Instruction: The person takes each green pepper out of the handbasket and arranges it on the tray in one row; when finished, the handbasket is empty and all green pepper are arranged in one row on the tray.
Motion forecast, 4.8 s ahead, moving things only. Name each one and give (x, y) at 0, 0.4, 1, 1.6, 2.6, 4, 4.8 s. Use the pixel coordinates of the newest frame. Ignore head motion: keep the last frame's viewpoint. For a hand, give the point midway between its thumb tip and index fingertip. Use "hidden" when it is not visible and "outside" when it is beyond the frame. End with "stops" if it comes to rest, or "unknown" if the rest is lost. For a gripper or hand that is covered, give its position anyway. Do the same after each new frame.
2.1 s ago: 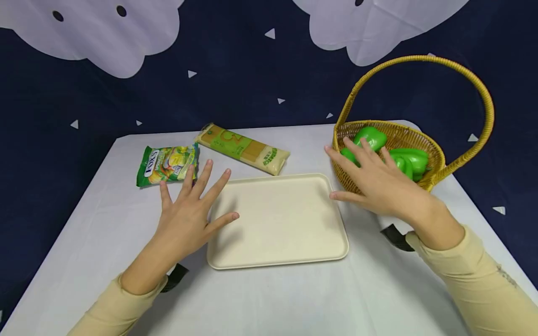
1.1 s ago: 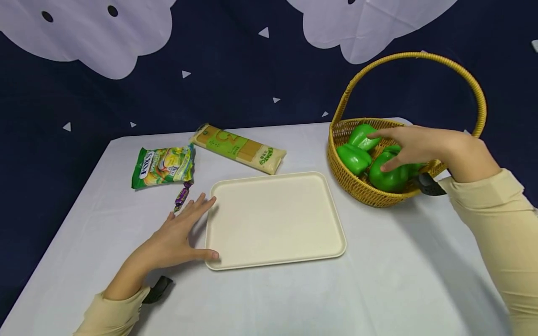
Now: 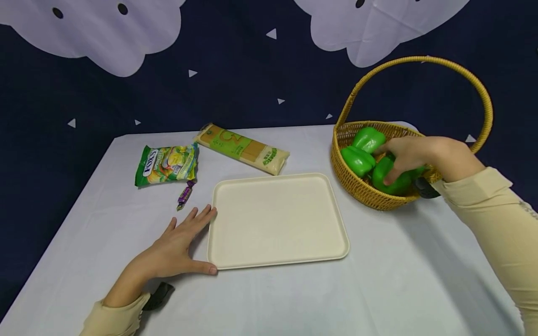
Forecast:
green bell pepper: (390, 175) (391, 176) (395, 180) (396, 178) (404, 163) (355, 148) (325, 150)
right hand: (382, 169) (386, 170) (394, 177) (398, 176) (402, 161) (357, 145) (325, 149)

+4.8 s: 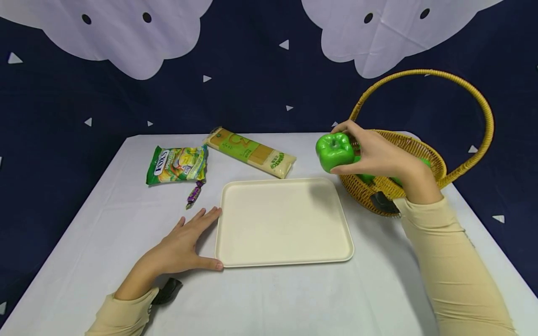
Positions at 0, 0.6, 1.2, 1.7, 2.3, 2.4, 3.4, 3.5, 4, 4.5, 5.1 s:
green bell pepper: (335, 152) (310, 159) (283, 168) (267, 176) (253, 186) (252, 186) (240, 188) stops
right hand: (333, 153) (308, 161) (281, 169) (265, 178) (251, 186) (250, 187) (236, 187) (234, 188) (234, 188) (248, 180) (286, 170)

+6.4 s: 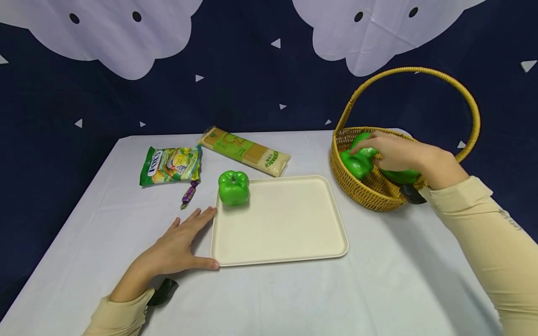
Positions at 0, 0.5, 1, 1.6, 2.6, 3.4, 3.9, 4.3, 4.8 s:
green bell pepper: (356, 163) (357, 164) (356, 165) (361, 169) (363, 172) (365, 167) (366, 154) (361, 146) (347, 143)
right hand: (365, 160) (365, 165) (360, 168) (364, 170) (366, 173) (368, 168) (363, 156) (358, 148) (344, 145)

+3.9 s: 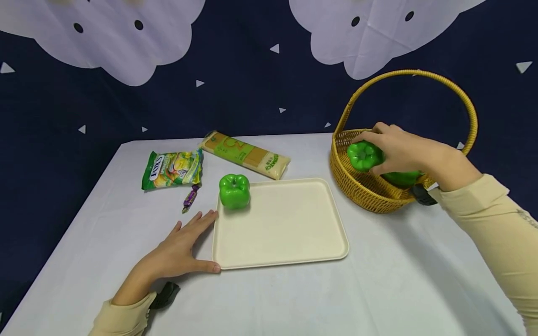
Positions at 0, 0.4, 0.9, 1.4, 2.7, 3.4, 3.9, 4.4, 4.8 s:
green bell pepper: (365, 156) (360, 148) (346, 145) (323, 148) (276, 178) (268, 183) stops
right hand: (362, 158) (357, 150) (343, 147) (321, 150) (276, 178) (268, 183) stops

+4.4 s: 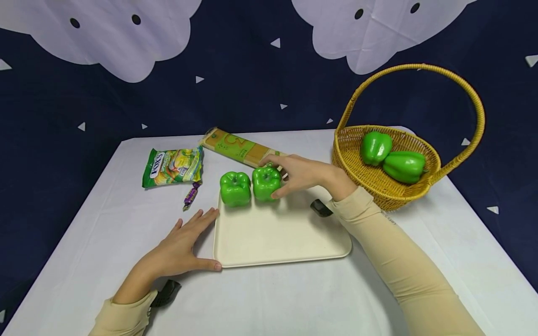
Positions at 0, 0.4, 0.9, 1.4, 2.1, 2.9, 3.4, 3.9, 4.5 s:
right hand: (266, 182) (269, 179) (292, 160) (329, 131) (363, 122) (371, 133) (369, 138) (365, 143) (365, 144)

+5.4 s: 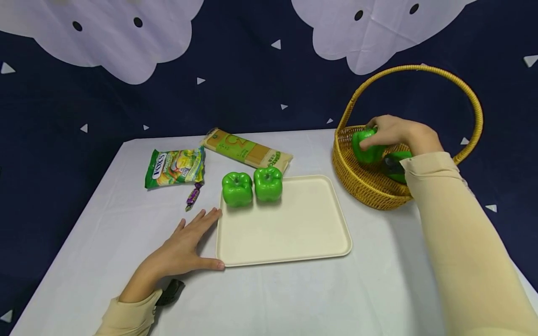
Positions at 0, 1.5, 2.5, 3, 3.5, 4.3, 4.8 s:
green bell pepper: (368, 147) (353, 139) (319, 166) (306, 175) (302, 179) stops
right hand: (366, 138) (351, 139) (319, 168) (306, 176) (302, 181) stops

